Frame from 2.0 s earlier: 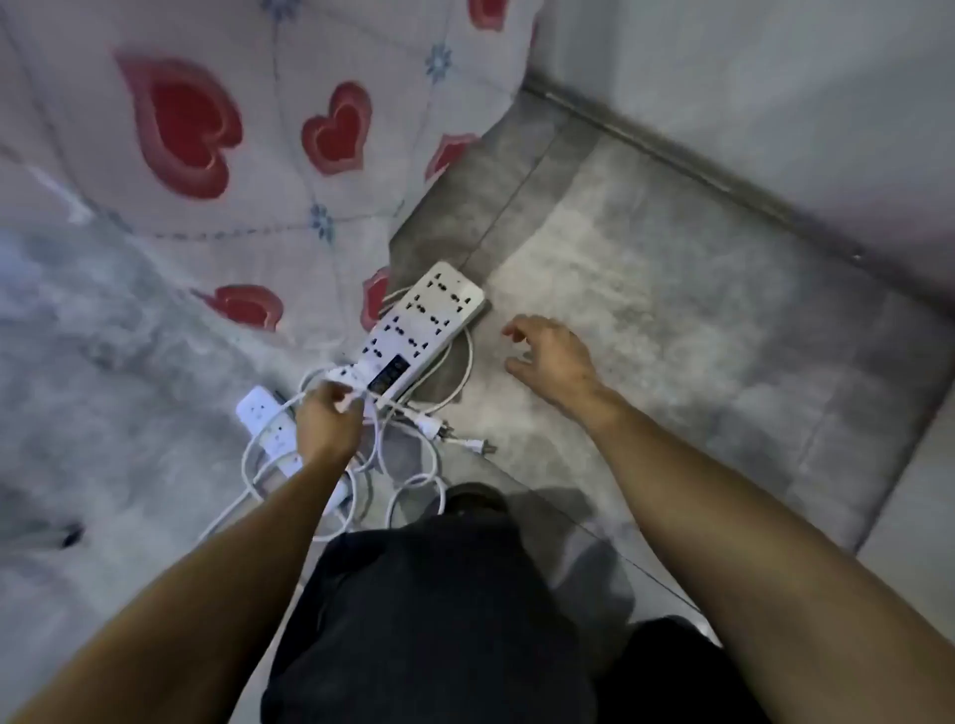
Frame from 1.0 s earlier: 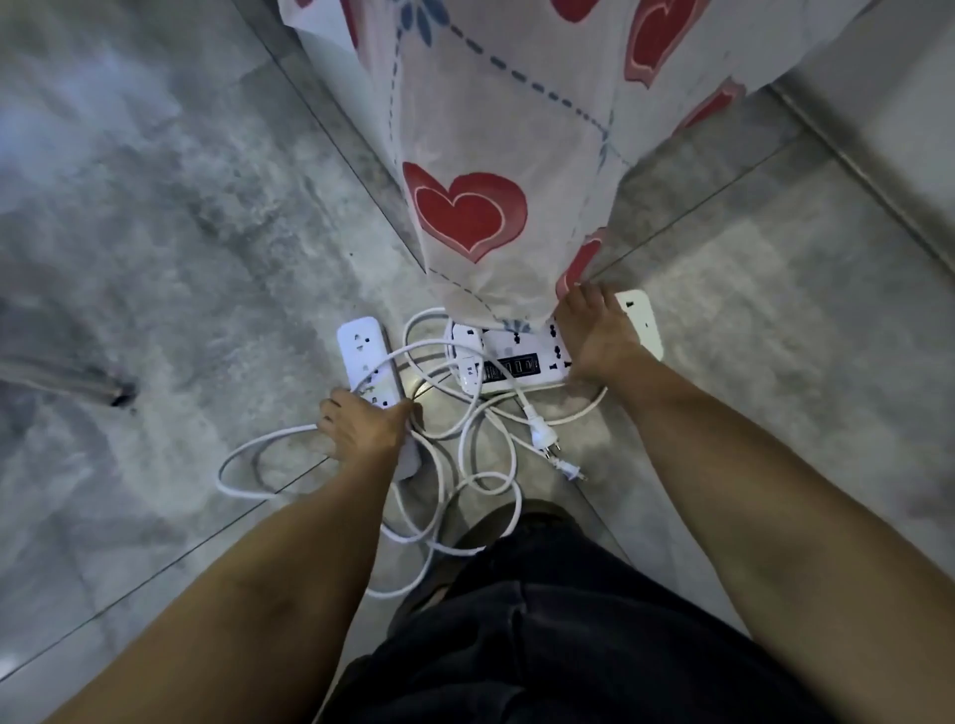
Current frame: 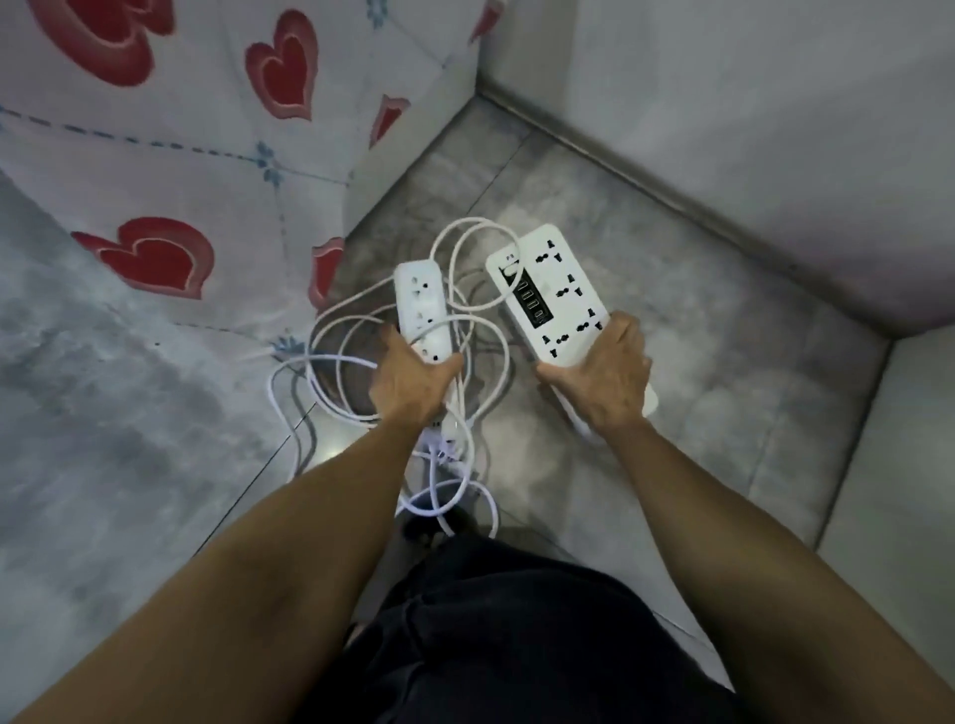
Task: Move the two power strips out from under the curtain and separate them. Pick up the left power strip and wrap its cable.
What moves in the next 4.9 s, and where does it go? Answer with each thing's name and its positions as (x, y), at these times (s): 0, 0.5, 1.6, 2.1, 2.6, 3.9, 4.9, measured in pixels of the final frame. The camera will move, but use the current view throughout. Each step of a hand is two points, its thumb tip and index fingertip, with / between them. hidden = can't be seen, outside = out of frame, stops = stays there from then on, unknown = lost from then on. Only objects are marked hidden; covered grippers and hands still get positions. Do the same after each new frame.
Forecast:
narrow white power strip with cable: (428, 340) (593, 345) (586, 368) (584, 369) (599, 376) outside outside
wide white power strip with black panel and cable: (570, 324) (707, 387) (685, 467) stops
left hand: (459, 354)/(403, 338) (612, 360)/(565, 323) (600, 389)/(562, 343) (550, 357)/(550, 367) (580, 374)/(575, 372) (754, 33)/(734, 65) outside
right hand: (535, 366)/(610, 325) (670, 396)/(755, 411) (644, 434)/(705, 424) (624, 382)/(614, 385) (582, 400)/(591, 400) outside outside

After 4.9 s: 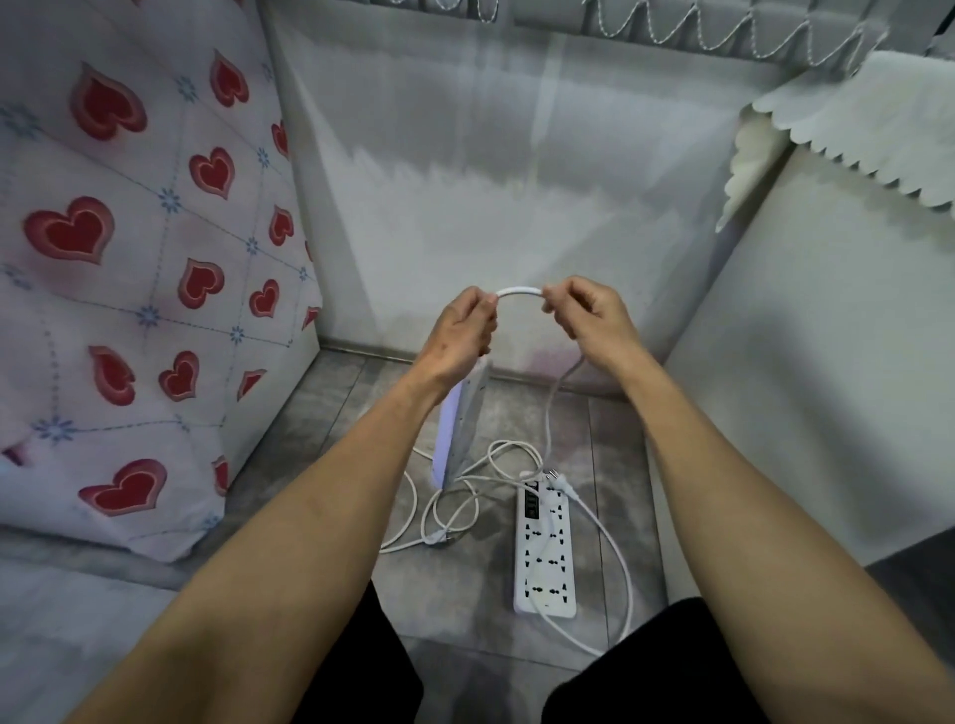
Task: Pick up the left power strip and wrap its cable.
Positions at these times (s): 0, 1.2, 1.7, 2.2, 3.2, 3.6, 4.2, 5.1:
narrow white power strip with cable: (460, 421) (433, 444) (413, 446) (414, 447) (420, 478) (436, 451) (425, 434) (434, 473)
left hand: (485, 297)/(485, 317) (466, 324)/(463, 337) (461, 300)/(427, 331) (435, 294)/(422, 328) (492, 330)/(472, 365) (432, 278)/(423, 317) (414, 277)/(420, 307) (481, 295)/(462, 353)
right hand: (547, 295)/(549, 319) (479, 348)/(493, 328) (553, 364)/(553, 362) (527, 400)/(548, 396) (501, 310)/(518, 334) (548, 365)/(566, 398) (491, 384)/(504, 388) (509, 324)/(528, 338)

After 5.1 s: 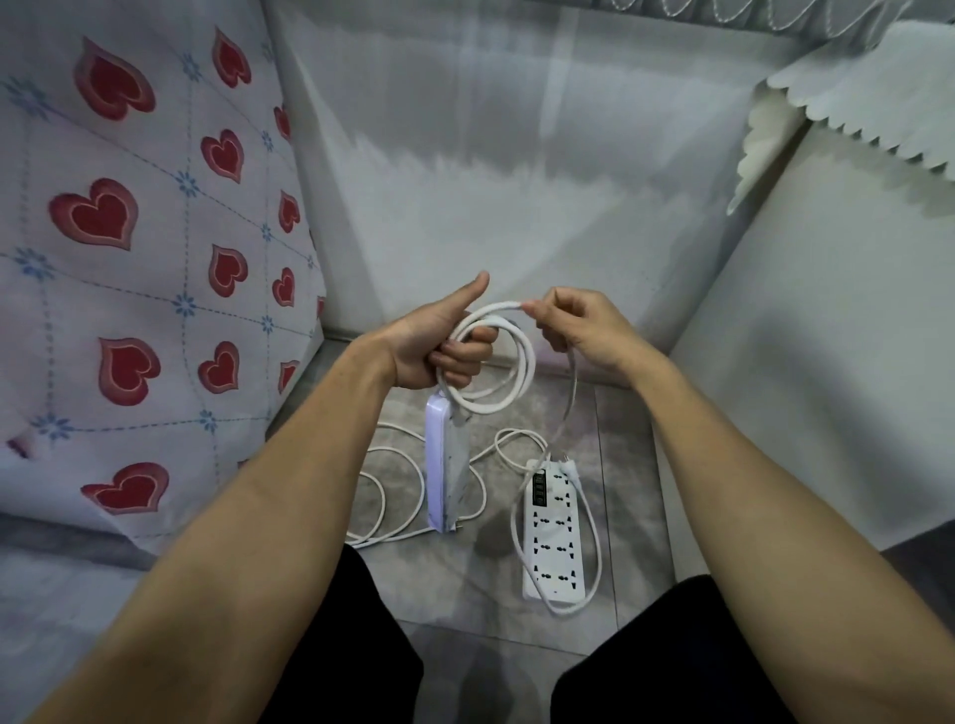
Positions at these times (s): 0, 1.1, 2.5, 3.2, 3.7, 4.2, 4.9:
narrow white power strip with cable: (445, 460) (430, 402) (445, 427) (422, 406) (408, 429) (434, 441) (462, 410)
left hand: (492, 277)/(473, 338) (388, 240)/(401, 280) (421, 234)/(423, 291) (373, 232)/(397, 281) (457, 279)/(476, 316) (477, 266)/(464, 330) (380, 228)/(411, 275)
right hand: (520, 308)/(539, 323) (527, 351)/(544, 346) (558, 344)/(568, 369) (499, 358)/(519, 354) (465, 311)/(456, 300) (526, 299)/(539, 321) (530, 371)/(531, 411)

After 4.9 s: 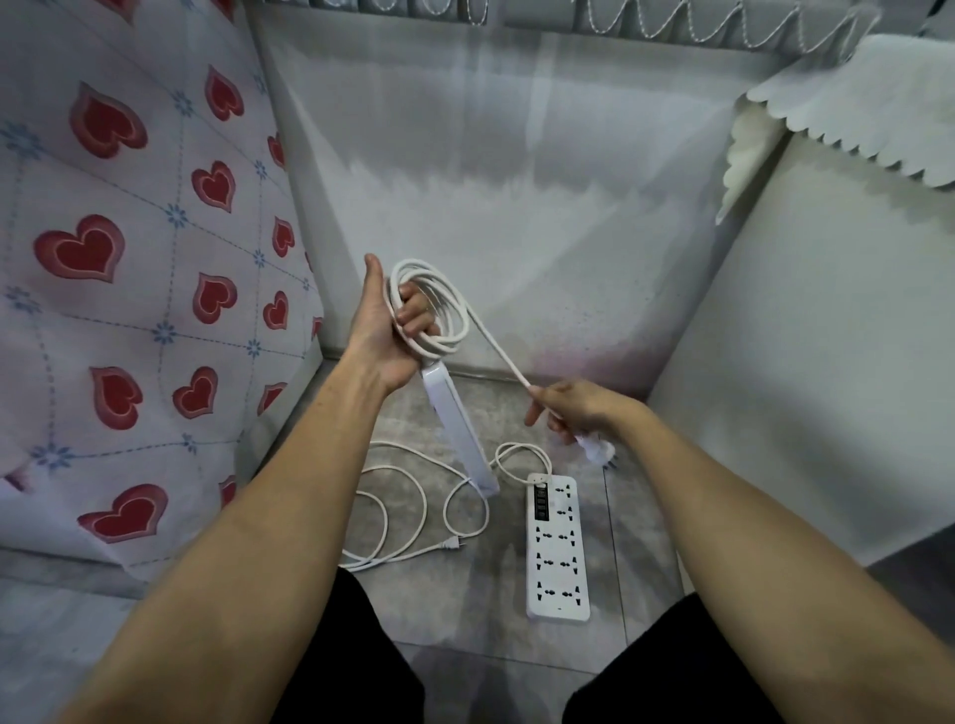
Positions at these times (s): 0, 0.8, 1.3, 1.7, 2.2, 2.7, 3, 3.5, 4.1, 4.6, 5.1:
narrow white power strip with cable: (460, 428) (427, 451) (425, 461) (475, 431) (434, 442) (449, 438) (439, 429) (413, 434) (417, 430) stops
left hand: (373, 252)/(404, 297) (446, 258)/(476, 347) (471, 264)/(486, 362) (498, 345)/(494, 348) (488, 330)/(477, 331) (487, 338)/(490, 320) (472, 325)/(473, 305) (450, 314)/(442, 309) (454, 330)/(450, 328) (468, 326)/(462, 330) (512, 388)/(506, 344)
right hand: (526, 386)/(529, 426) (468, 336)/(491, 317) (502, 373)/(499, 358) (524, 314)/(536, 319) (544, 330)/(547, 327) (519, 329)/(513, 338) (491, 343)/(504, 347) (509, 346)/(528, 337) (544, 318)/(538, 318) (524, 331)/(542, 329) (510, 304)/(525, 347)

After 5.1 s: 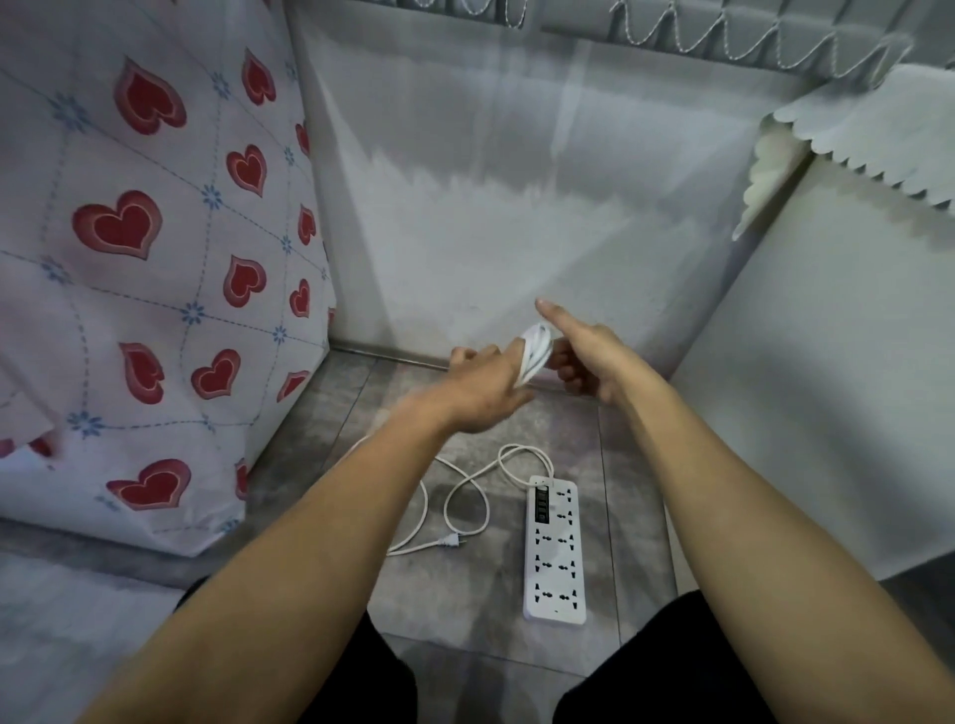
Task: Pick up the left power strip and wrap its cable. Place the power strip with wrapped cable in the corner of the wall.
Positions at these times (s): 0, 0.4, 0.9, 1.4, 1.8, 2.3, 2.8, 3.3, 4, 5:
narrow white power strip with cable: (436, 420) (436, 424) (509, 447) (466, 392) (447, 338) (408, 374) (397, 377) (398, 355) stops
wide white power strip with black panel and cable: (555, 549) (555, 549) (555, 549) (555, 549) (555, 549) (555, 549) (555, 549) (555, 549) (555, 549) (565, 584)
left hand: (530, 389)/(526, 346) (541, 410)/(536, 367) (442, 395)/(444, 411) (432, 407)/(440, 410) (403, 347)/(404, 348) (374, 380)/(371, 385) (392, 380)/(365, 387) (422, 376)/(383, 367) (421, 373)/(399, 365) (529, 479)/(533, 482)
right hand: (534, 307)/(547, 350) (537, 355)/(551, 365) (551, 325)/(556, 337) (604, 315)/(602, 324) (575, 343)/(573, 345) (494, 394)/(492, 396) (477, 400)/(477, 424) (472, 382)/(463, 398) (461, 387)/(459, 405) (522, 503)/(575, 480)

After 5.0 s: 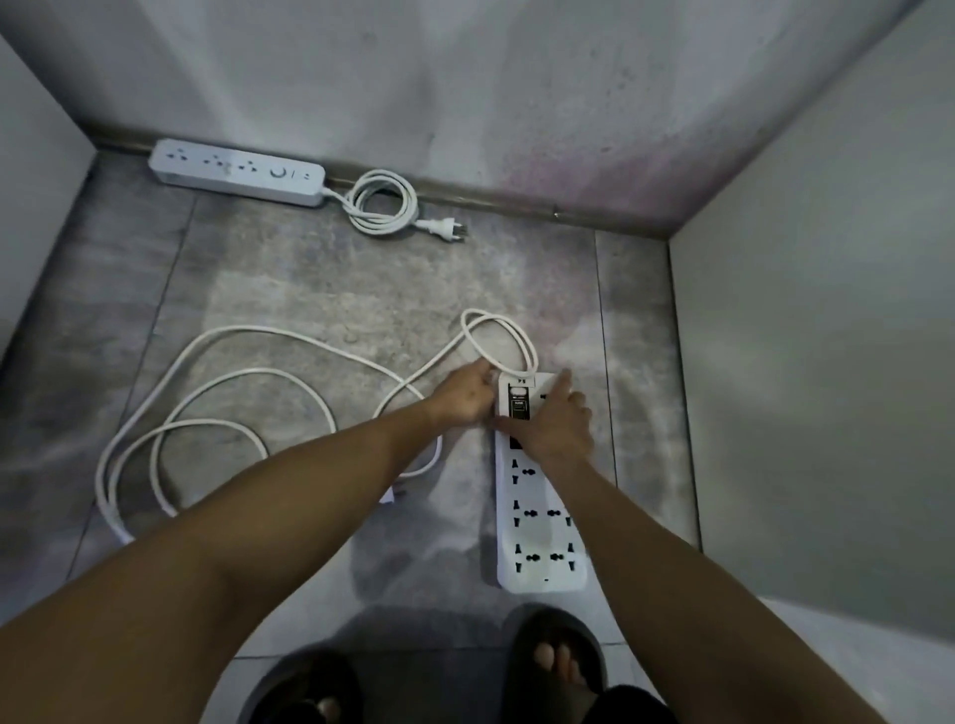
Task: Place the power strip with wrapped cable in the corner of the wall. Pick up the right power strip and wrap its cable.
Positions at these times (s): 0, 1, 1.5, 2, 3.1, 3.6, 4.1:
wide white power strip with black panel and cable: (540, 481) (430, 298) (415, 492) (393, 479) (205, 343) (110, 377) (270, 464)
left hand: (499, 382)/(504, 381) (588, 120)/(606, 184) unknown
right hand: (489, 422)/(567, 372) (616, 296)/(631, 236) unknown

